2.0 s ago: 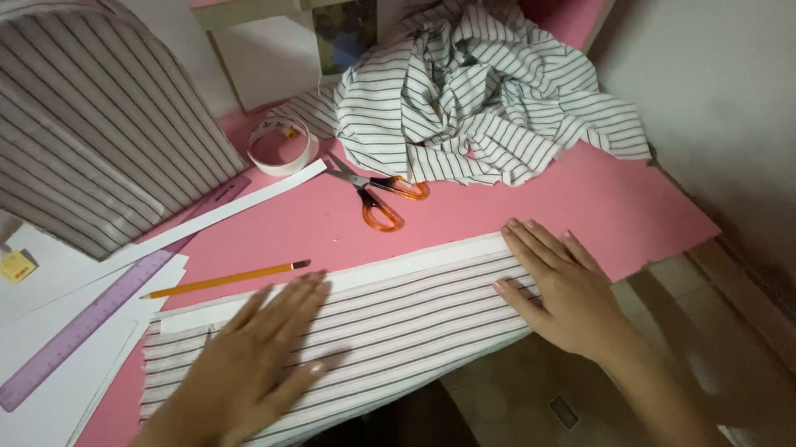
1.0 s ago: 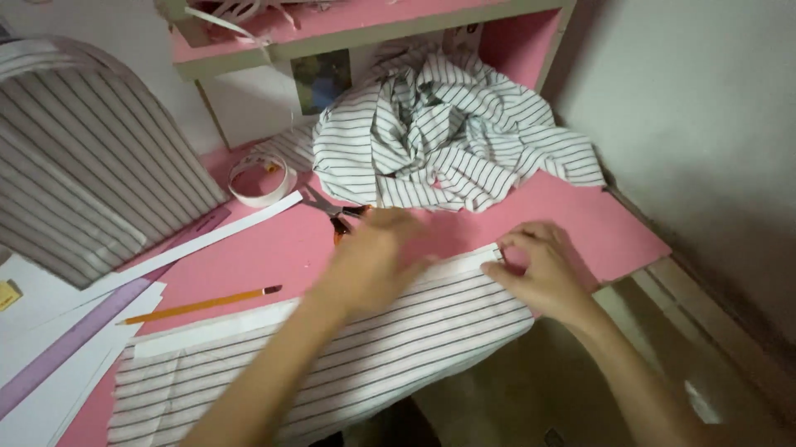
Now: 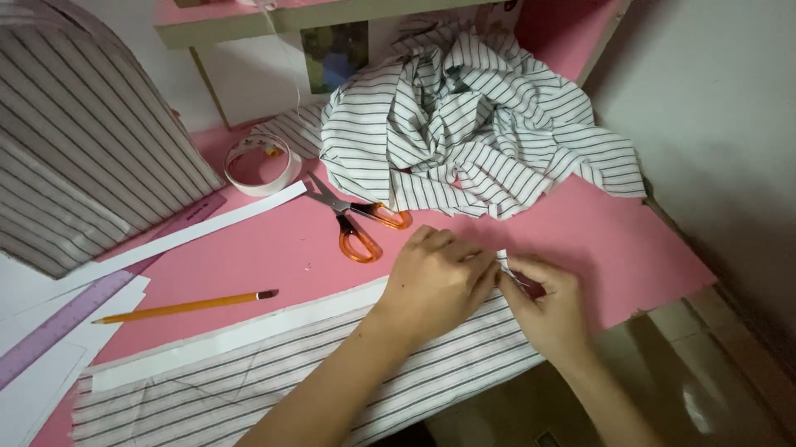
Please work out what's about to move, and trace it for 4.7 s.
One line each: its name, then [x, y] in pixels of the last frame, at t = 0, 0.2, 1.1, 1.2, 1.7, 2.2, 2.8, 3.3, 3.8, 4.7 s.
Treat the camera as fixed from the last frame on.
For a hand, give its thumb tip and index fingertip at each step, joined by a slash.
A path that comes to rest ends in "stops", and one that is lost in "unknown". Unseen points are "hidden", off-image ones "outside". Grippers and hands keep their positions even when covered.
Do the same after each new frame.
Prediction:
rectangular striped fabric piece with taped edge: [311, 364] [310, 365] [299, 365] [299, 364] [296, 365] [300, 367] [298, 365] [303, 365] [303, 369] [302, 377]
left hand: [491, 265]/[486, 265] [489, 268]/[474, 274] [475, 271]/[459, 287] [479, 271]/[457, 285] [482, 276]/[460, 283] [479, 277]/[452, 288] [475, 272]/[462, 283] [479, 271]/[462, 284] [478, 271]/[465, 283] [454, 237]/[450, 235]
right hand: [503, 276]/[496, 269] [498, 274]/[489, 265] [498, 282]/[490, 262] [499, 279]/[492, 262] [495, 269]/[490, 288] [495, 278]/[489, 275] [495, 278]/[486, 269] [495, 278]/[490, 262] [500, 277]/[490, 268] [502, 268]/[498, 256]

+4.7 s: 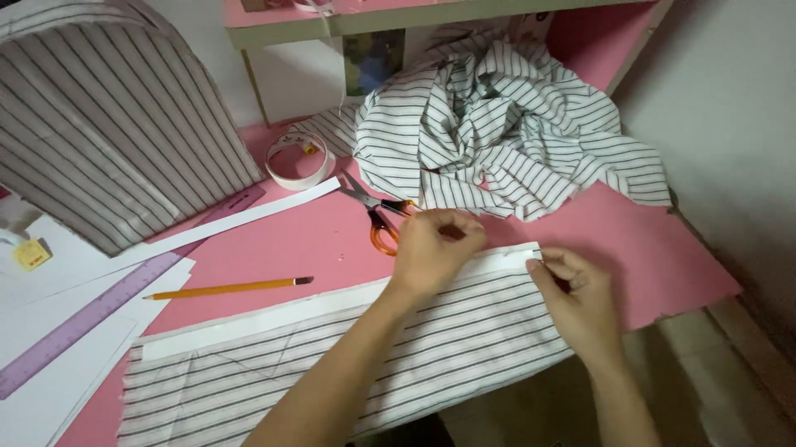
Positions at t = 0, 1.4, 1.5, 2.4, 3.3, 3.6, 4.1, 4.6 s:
left hand: [487, 235]/[483, 233] [458, 226]/[457, 218] [450, 228]/[448, 217] [514, 264]/[507, 266] [502, 274]/[505, 276] [506, 272]/[514, 265] [501, 268]/[514, 257] [503, 263]/[506, 252]
right hand: [532, 267]/[528, 255] [527, 258]/[525, 246] [524, 260]/[528, 242] [520, 269]/[517, 259] [523, 268]/[515, 257] [523, 274]/[515, 260] [524, 269]/[513, 266] [527, 264]/[523, 259]

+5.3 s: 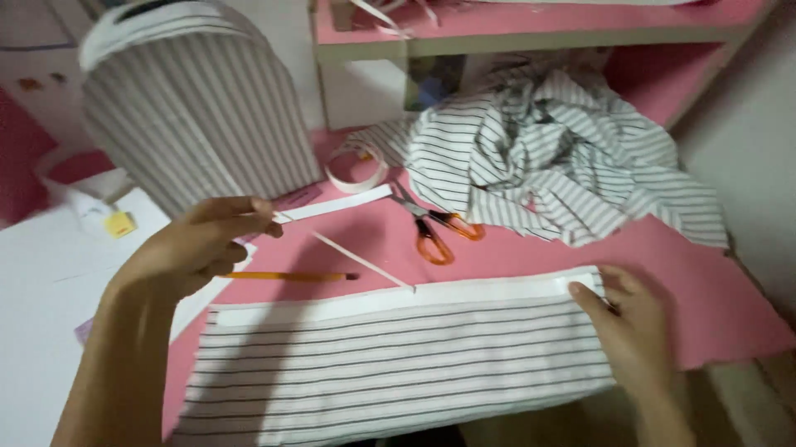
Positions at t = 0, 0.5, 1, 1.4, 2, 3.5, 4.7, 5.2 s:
thin white tape backing strip: [348, 255] [348, 266] [347, 277] [314, 259] [378, 270] [275, 273] outside outside
left hand: [270, 217]/[266, 220] [142, 216]/[143, 214] [343, 295]/[354, 305] [341, 292]/[356, 292] [337, 294]/[350, 296] [356, 293]/[334, 307] outside outside
right hand: [572, 286]/[579, 279] [569, 287]/[589, 263] [567, 286]/[580, 267] [565, 288]/[584, 262] stops

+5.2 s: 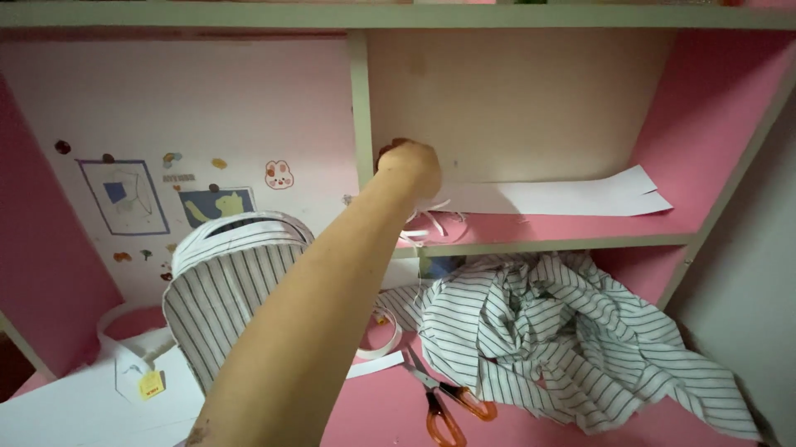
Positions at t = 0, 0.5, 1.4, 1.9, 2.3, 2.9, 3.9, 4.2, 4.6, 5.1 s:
thin white tape backing strip: [432, 209] [437, 226] [437, 226] [437, 226] hidden hidden hidden hidden hidden hidden
left hand: [421, 175]/[419, 177] [434, 173]/[436, 179] outside outside outside outside outside outside outside outside

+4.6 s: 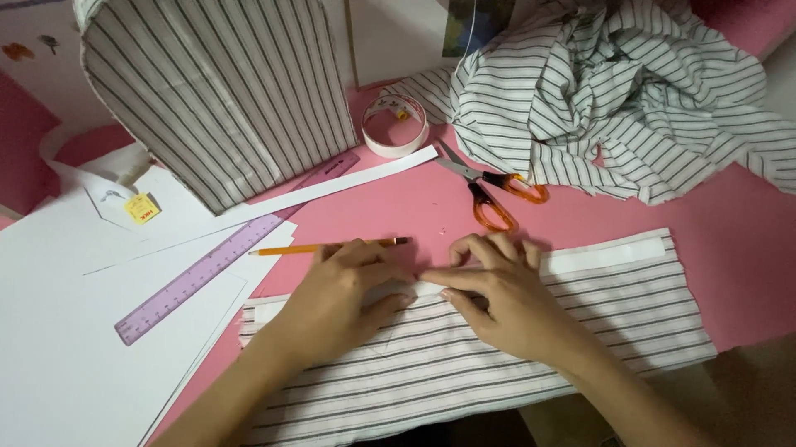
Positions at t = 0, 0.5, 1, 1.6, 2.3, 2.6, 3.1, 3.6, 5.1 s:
left hand: [409, 302]/[416, 287] [398, 305]/[409, 282] [393, 307]/[406, 302] [381, 303]/[387, 286] [369, 308]/[373, 293] [360, 311]/[370, 288] [352, 311]/[359, 301] [333, 317]/[346, 286] [324, 308]/[328, 302]
right hand: [445, 297]/[422, 281] [449, 300]/[423, 281] [410, 308]/[406, 286] [412, 304]/[397, 279] [415, 304]/[389, 290] [415, 303]/[381, 283] [415, 308]/[377, 286] [391, 311]/[359, 276] [348, 307]/[335, 286]

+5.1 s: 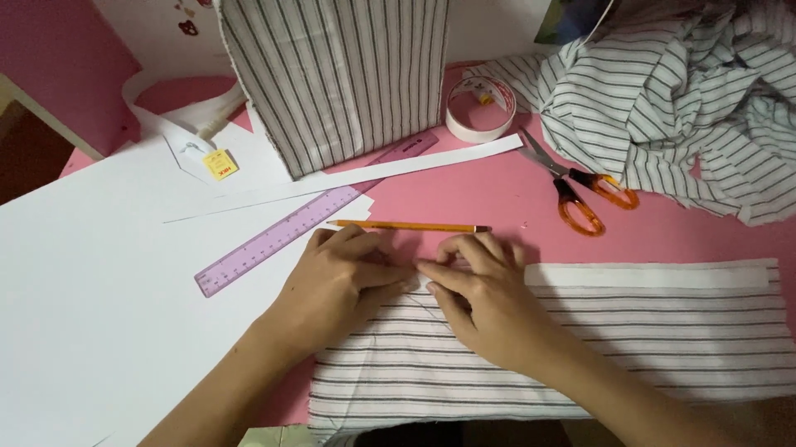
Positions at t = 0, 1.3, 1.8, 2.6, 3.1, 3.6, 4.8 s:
left hand: [410, 288]/[412, 283] [376, 294]/[390, 251] [374, 287]/[385, 280] [366, 285]/[374, 274] [360, 283]/[359, 273] [348, 287]/[348, 245] [389, 278]/[393, 258]
right hand: [431, 290]/[417, 268] [442, 288]/[404, 257] [440, 294]/[390, 261] [461, 294]/[378, 262] [471, 290]/[373, 255] [473, 287]/[373, 267] [435, 283]/[424, 262]

